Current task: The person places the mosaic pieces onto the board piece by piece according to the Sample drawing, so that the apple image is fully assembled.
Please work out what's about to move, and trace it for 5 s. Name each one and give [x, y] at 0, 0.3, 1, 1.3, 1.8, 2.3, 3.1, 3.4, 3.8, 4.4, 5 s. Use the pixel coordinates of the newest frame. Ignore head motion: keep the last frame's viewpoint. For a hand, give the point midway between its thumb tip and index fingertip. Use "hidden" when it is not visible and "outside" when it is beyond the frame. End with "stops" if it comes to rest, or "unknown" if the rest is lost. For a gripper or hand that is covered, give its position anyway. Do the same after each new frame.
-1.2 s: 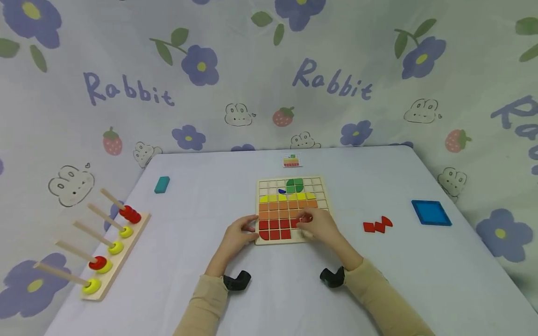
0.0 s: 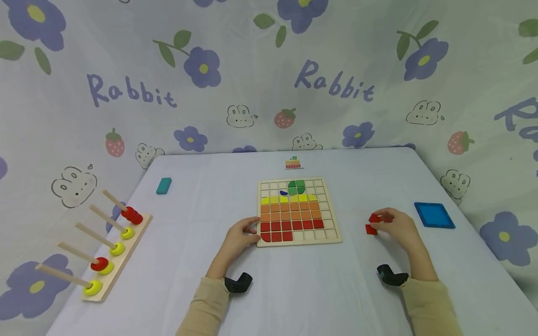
red square mosaic tile: [375, 218] [341, 215] [299, 232] stops
red square mosaic tile: [371, 230] [371, 230] [371, 230] [371, 230] [371, 230] [371, 230] [371, 227] [353, 221] [319, 229] [309, 233] [309, 234]
right hand: [371, 222] [337, 216] [298, 232] [296, 235] [312, 224] [361, 220] [369, 230] [351, 221] [315, 226] [308, 233] [353, 213]

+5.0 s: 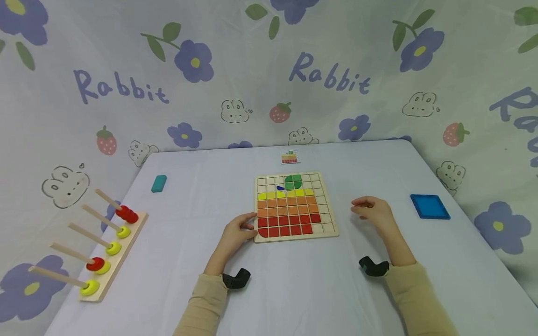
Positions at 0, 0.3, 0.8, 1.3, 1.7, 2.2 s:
red quarter-circle mosaic tile: [384, 213] [384, 213] [385, 213] [385, 211] [352, 209] [319, 224]
right hand: [350, 207] [376, 204] [387, 207] [381, 214] [348, 208] [317, 222]

